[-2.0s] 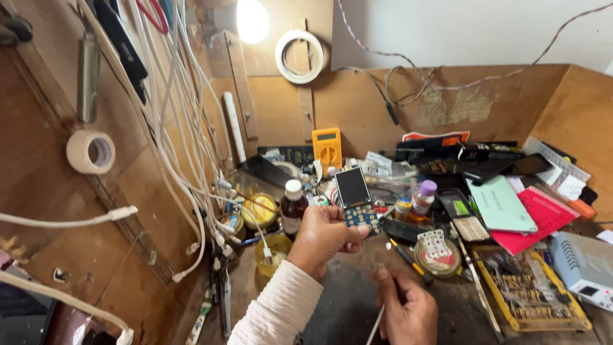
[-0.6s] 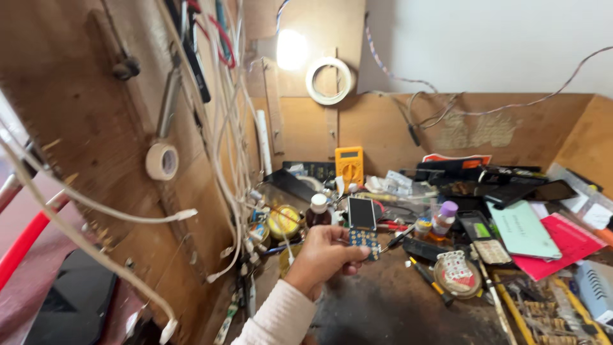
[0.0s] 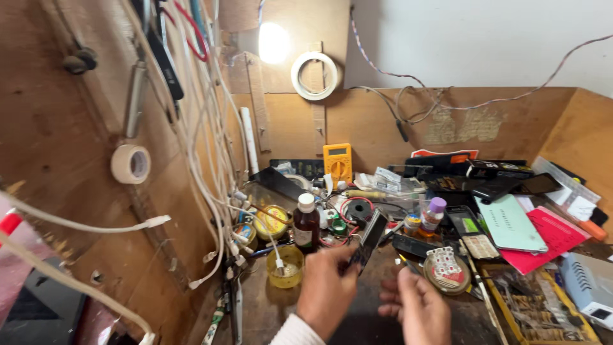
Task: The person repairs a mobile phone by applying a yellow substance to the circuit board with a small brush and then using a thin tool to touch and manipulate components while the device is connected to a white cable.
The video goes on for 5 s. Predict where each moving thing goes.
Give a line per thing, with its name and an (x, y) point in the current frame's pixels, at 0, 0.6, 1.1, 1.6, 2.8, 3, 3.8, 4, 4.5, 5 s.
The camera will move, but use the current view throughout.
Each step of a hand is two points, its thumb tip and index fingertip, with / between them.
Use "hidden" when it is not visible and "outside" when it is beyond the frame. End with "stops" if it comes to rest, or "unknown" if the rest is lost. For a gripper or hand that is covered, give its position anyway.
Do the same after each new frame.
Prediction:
blue phone circuit board with screen: (367, 243) (392, 271) (379, 274) (375, 273) (372, 278) (370, 283) (386, 275) stops
left hand: (356, 267)/(356, 252) (369, 303)/(361, 263) (364, 305)/(356, 263) (362, 306)/(353, 264) (363, 309)/(350, 266) (360, 313)/(349, 274) (409, 279)/(393, 241) (488, 275)/(491, 237) outside (574, 312)/(570, 305)
right hand: (406, 273)/(393, 272) (396, 275)/(393, 270) (386, 283)/(405, 260) (402, 272)/(405, 263) (396, 264)/(398, 257) (395, 269)/(396, 264) (430, 266)/(429, 260) (508, 267)/(505, 255) outside outside

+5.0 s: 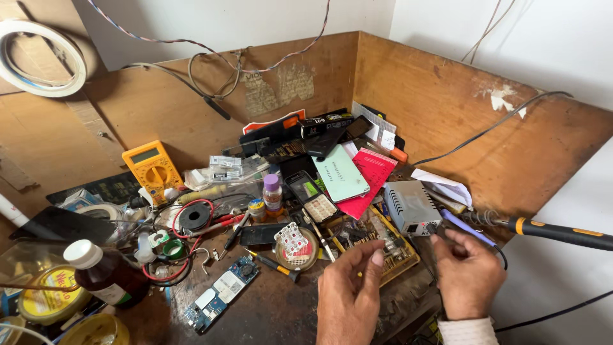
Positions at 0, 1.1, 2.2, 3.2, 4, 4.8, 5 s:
thin black and yellow tool: (274, 265) (274, 265) (261, 263) (265, 283) (190, 322) outside outside
translucent yellow cup: (96, 334) (96, 334) (96, 334) (96, 334) (132, 329) (144, 328) (145, 327)
left hand: (379, 254)/(379, 243) (365, 267)/(370, 257) (221, 319)/(197, 285) (150, 343)/(91, 315) outside/(53, 334) outside/(69, 336) outside/(70, 335)
right hand: (438, 238)/(449, 232) (431, 232)/(443, 228) (270, 271)/(279, 257) (278, 280)/(274, 289) (201, 332)/(195, 316) outside/(141, 329) outside/(134, 330)

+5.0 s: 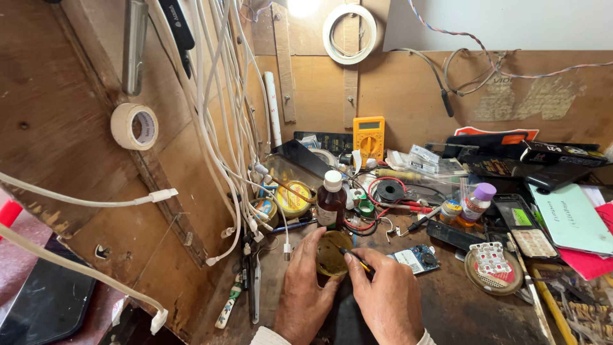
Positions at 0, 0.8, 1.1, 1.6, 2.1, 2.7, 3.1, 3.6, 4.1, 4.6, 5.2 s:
thin black and yellow tool: (360, 264) (362, 261) (370, 266) (382, 277) (374, 283) (370, 291) (380, 286) (364, 286) (409, 277) (460, 295) (448, 290)
translucent yellow cup: (333, 253) (331, 251) (331, 251) (339, 252) (343, 254) (344, 255) (343, 252) (340, 250) (323, 245) (316, 246) (316, 246)
left hand: (339, 272)/(322, 227) (338, 270)/(316, 226) (336, 272)/(315, 225) (331, 273)/(331, 227) (328, 272)/(337, 228) (327, 272)/(337, 229) (327, 271)/(336, 227) (327, 270)/(330, 225) (342, 260)/(309, 221) (391, 275)/(377, 249) (394, 270)/(370, 249)
right hand: (346, 255)/(352, 249) (376, 263)/(368, 270) (385, 267)/(377, 278) (373, 277)/(380, 268) (366, 281)/(372, 270) (366, 288)/(367, 288) (376, 281)/(381, 282) (368, 283)/(364, 291) (424, 276)/(407, 281) (472, 291)/(447, 291) (462, 294)/(442, 296)

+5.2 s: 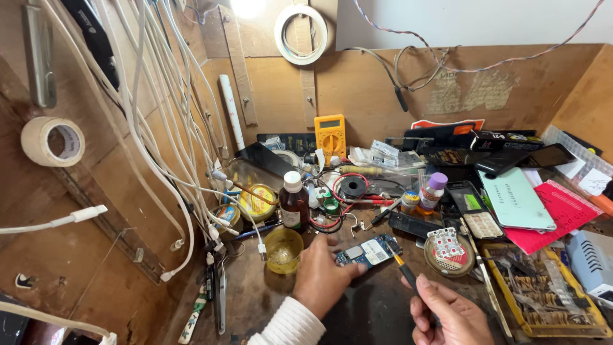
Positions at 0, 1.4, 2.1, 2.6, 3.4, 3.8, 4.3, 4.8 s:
blue phone circuit board with screen: (369, 254) (379, 237) stops
thin black and yellow tool: (410, 278) (392, 285) (390, 286) (389, 286) (384, 291) (383, 291) (383, 289) (385, 286)
left hand: (357, 265)/(334, 247) (346, 245)/(353, 246) stops
right hand: (423, 280)/(406, 284) (387, 288)/(389, 273) (385, 287)/(387, 273) (383, 287)/(386, 273) (380, 291)/(384, 275) (379, 293)/(381, 277) (378, 290)/(382, 273) (380, 287)/(384, 271)

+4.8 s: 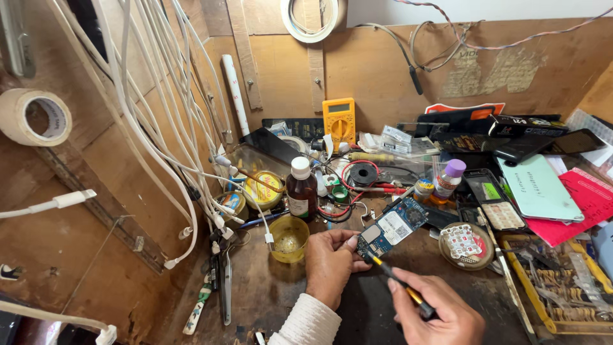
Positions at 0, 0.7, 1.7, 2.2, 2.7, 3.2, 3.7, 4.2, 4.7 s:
thin black and yellow tool: (398, 283) (397, 280) (394, 283) (388, 284) (393, 290) (395, 287) (393, 282) (391, 280) (544, 272)
right hand: (393, 284)/(398, 267) (403, 275)/(406, 273) (394, 285)/(398, 270) (398, 305)/(392, 289) (396, 295)/(396, 277) (395, 292)/(398, 274) (394, 282)/(398, 274) (397, 276)/(403, 289) (532, 258)/(542, 267)

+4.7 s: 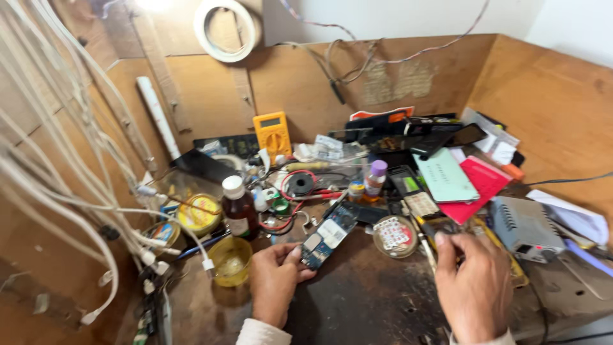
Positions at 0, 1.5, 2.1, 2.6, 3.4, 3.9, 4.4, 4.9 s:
thin black and yellow tool: (452, 245) (462, 230) stops
purple-handled soldering iron: hidden (585, 255) (435, 262) (380, 266) (379, 273) (361, 282) stops
left hand: (298, 248)/(304, 246) (304, 248)/(304, 253) (300, 246)/(300, 247) (294, 241)/(293, 244) (291, 240)/(291, 241) stops
right hand: (442, 236)/(450, 241) (603, 268)/(606, 261) (451, 263)/(430, 245) (360, 253)/(353, 248) (352, 261)/(344, 253) (332, 271)/(334, 261) (330, 276)/(332, 262) (327, 276)/(329, 258)

